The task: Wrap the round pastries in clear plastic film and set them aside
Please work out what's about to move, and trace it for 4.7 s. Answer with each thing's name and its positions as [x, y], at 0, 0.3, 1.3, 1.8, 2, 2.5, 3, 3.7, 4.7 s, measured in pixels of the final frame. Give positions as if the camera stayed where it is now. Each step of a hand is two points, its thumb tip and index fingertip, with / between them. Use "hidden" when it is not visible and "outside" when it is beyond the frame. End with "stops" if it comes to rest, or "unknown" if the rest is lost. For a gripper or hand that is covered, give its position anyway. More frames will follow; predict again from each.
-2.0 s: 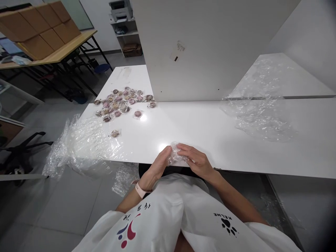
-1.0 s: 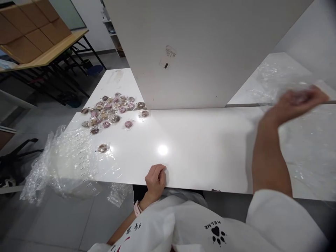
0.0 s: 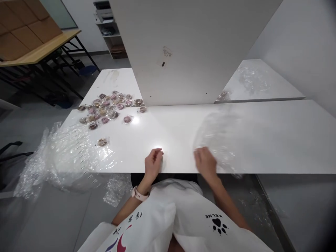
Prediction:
clear plastic film sheet: [220, 139] [162, 152] [147, 169] [173, 163] [175, 135] [161, 145] [164, 143] [183, 138] [187, 136]
left hand: [160, 152]/[161, 150] [138, 138]/[136, 138] [127, 151]/[122, 160] [126, 126]/[116, 137] [119, 107]/[114, 110] [129, 144]/[131, 143] [139, 158]/[141, 142] [111, 141]/[113, 135] [177, 146]/[186, 140]
right hand: [198, 153]/[196, 154] [177, 168]/[174, 157] [211, 154]/[207, 152] unknown

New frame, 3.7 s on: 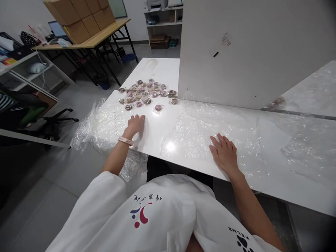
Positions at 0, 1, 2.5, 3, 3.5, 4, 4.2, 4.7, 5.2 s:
clear plastic film sheet: [215, 137] [219, 136] [218, 140] [221, 141] [217, 138] [207, 143] [206, 143] [202, 145] [197, 142]
round brown pastry in packet: [134, 122] [134, 122] [134, 122] [134, 122] [164, 135] [193, 149] [191, 148] [189, 148] [186, 139]
round purple pastry in packet: [158, 108] [158, 108] [158, 108] [158, 108] [202, 144] [198, 152] [198, 151] [196, 149] [195, 142]
left hand: [141, 123]/[144, 118] [205, 143]/[218, 140] [184, 121]/[186, 127] [194, 127]/[198, 128] [201, 145]/[204, 141] [193, 148]/[196, 144] [187, 152]/[192, 148] [184, 148]/[188, 144] [181, 133]/[179, 133]
right hand: [212, 145]/[211, 137] [222, 143]/[221, 136] [206, 155]/[213, 153] [211, 154]/[213, 158] [210, 155]/[208, 146] [210, 155]/[210, 148] [205, 158]/[202, 150] [205, 154]/[205, 147] [206, 141]/[204, 142]

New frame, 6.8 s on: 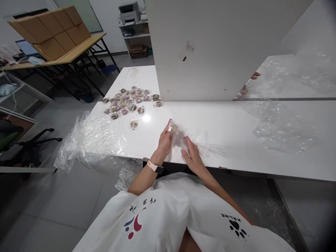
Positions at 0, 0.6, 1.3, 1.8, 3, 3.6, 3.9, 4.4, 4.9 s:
clear plastic film sheet: [184, 140] [194, 159] [193, 158] [280, 68] hidden hidden hidden hidden hidden
round brown pastry in packet: [175, 132] [189, 160] [192, 158] [278, 71] hidden hidden hidden hidden hidden
round purple pastry in packet: [180, 139] [195, 163] [195, 160] [283, 60] hidden hidden hidden hidden hidden
clear plastic film sheet: [282, 127] [282, 127] [282, 127] [282, 127] [180, 142] [198, 136] [204, 147] [204, 141] [204, 141]
left hand: [173, 129]/[171, 120] [193, 154]/[191, 151] [191, 157]/[193, 158] [171, 144]/[171, 136] [167, 135]/[164, 127] [155, 99]/[152, 103] [171, 121]/[169, 111] [150, 123]/[151, 119] [140, 105]/[138, 103]
right hand: [184, 148]/[185, 137] [193, 148]/[195, 138] [191, 164]/[186, 155] [289, 58]/[273, 64] [209, 151]/[201, 149] [256, 116]/[249, 117] [247, 126]/[245, 125] [212, 137]/[209, 129] [212, 135]/[210, 127]

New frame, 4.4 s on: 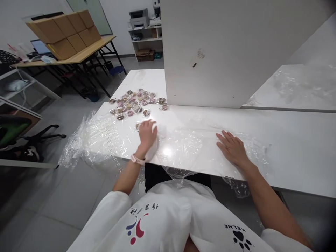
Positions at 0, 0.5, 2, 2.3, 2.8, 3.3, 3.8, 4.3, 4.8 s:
clear plastic film sheet: [207, 150] [207, 150] [207, 150] [216, 147] [228, 151] [231, 149] [224, 146] [209, 144] [204, 146]
round tan pastry in packet: [139, 127] hidden [196, 150] [197, 151] [197, 151] [197, 151] [199, 152] [202, 153] [204, 152]
round dark pastry in packet: [146, 113] [147, 113] [191, 145] [193, 147] [193, 147] [193, 147] [193, 148] [193, 150] [196, 147]
left hand: [156, 127]/[157, 122] [147, 108]/[145, 106] [196, 164]/[199, 144] [161, 144]/[156, 136] [193, 125]/[187, 130] [206, 143]/[210, 137] [187, 153]/[199, 143] [187, 143]/[187, 141] [185, 141]/[183, 143]
right hand: [218, 144]/[216, 136] [218, 142]/[216, 133] [220, 137]/[217, 129] [189, 173]/[185, 160] [209, 163]/[204, 158] [232, 167]/[240, 160] [208, 161]/[205, 156] [216, 151]/[218, 151] [213, 152]/[210, 154]

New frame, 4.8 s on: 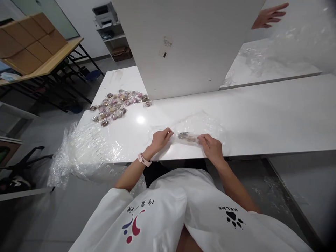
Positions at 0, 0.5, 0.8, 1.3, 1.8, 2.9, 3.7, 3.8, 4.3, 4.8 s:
clear plastic film sheet: [189, 133] [189, 136] [190, 128] [191, 131] [194, 131] [195, 151] [232, 83] stops
round tan pastry in packet: [192, 139] [189, 139] [193, 129] [193, 132] [195, 131] [192, 148] [228, 82] stops
round dark pastry in packet: [183, 136] [182, 137] [185, 127] [187, 128] [188, 128] [199, 151] [234, 82] stops
clear plastic film sheet: hidden hidden hidden hidden hidden hidden [307, 62] [307, 62] [307, 62] [263, 105]
left hand: [172, 133]/[171, 135] [177, 141]/[180, 136] [177, 122]/[177, 122] [185, 129]/[183, 121] [196, 132]/[190, 123] [195, 153]/[191, 145] [177, 143]/[177, 137] [177, 143]/[178, 137] [177, 143]/[179, 134] [176, 140]/[176, 133]
right hand: [199, 136]/[197, 140] [193, 146]/[190, 137] [197, 127]/[198, 129] [198, 128]/[198, 131] [200, 126]/[198, 129] [202, 150]/[193, 141] [233, 83]/[238, 84] [238, 83]/[242, 83] [292, 82]/[301, 80] [221, 139]/[219, 131]

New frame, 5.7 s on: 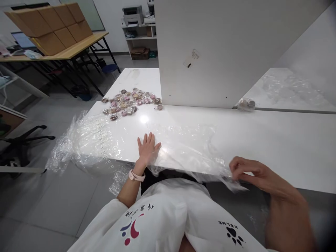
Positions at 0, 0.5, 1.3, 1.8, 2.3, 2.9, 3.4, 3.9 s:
clear plastic film sheet: [189, 153] [189, 146] [189, 146] [189, 146] [199, 143] [197, 139] stops
round purple pastry in packet: [159, 107] [160, 108] hidden hidden [182, 152] [182, 152] [181, 153] [182, 146]
round dark brown pastry in packet: [158, 101] [158, 102] hidden hidden [191, 151] [191, 151] [189, 152] [190, 147]
left hand: [160, 144]/[157, 136] [163, 113]/[158, 100] [150, 115]/[153, 111] [194, 161]/[201, 155] [160, 170]/[169, 160] [179, 150]/[185, 144] [178, 156]/[180, 149] [177, 140]/[176, 138]
right hand: [233, 171]/[233, 177] [184, 142]/[182, 134] [183, 141]/[181, 134] [194, 132]/[191, 126] [199, 185]/[194, 170] [206, 148]/[205, 137] [197, 161]/[193, 151] [202, 146]/[202, 145]

